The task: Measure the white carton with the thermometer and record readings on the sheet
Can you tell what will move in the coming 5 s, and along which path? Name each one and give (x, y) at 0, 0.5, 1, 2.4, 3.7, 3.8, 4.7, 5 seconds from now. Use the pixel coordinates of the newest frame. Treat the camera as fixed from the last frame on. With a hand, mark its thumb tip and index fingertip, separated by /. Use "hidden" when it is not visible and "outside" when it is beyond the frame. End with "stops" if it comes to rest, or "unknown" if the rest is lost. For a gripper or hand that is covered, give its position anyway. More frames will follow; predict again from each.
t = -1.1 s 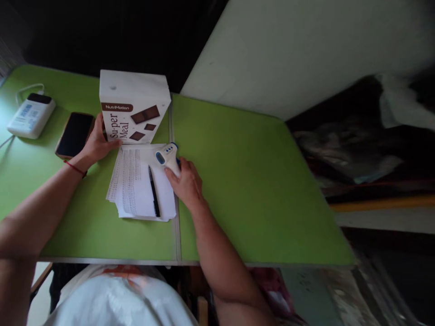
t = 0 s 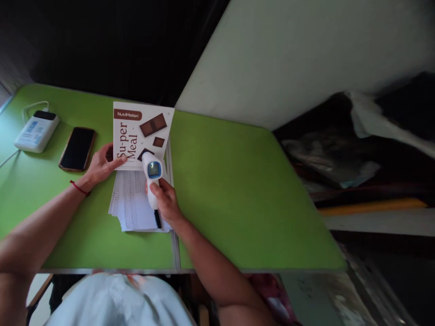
white Super Meal carton: (141, 135) (141, 136) (142, 136) (129, 125) (140, 122) stops
white and blue infrared thermometer: (153, 176) (152, 178) (152, 178) (169, 167) (172, 175) stops
black pen: (156, 214) (156, 214) (156, 214) (156, 214) (178, 204) (177, 202) (166, 203) (165, 203)
left hand: (128, 158)/(121, 150) (129, 160)/(125, 150) (128, 159)/(124, 150) (120, 153)/(110, 136) (133, 211)/(135, 202) stops
right hand: (150, 183)/(147, 186) (148, 185)/(145, 186) (147, 186)/(145, 187) (163, 177)/(173, 168) (153, 194)/(149, 191) (149, 196)/(149, 194) (145, 196)/(145, 198) (144, 196)/(145, 199)

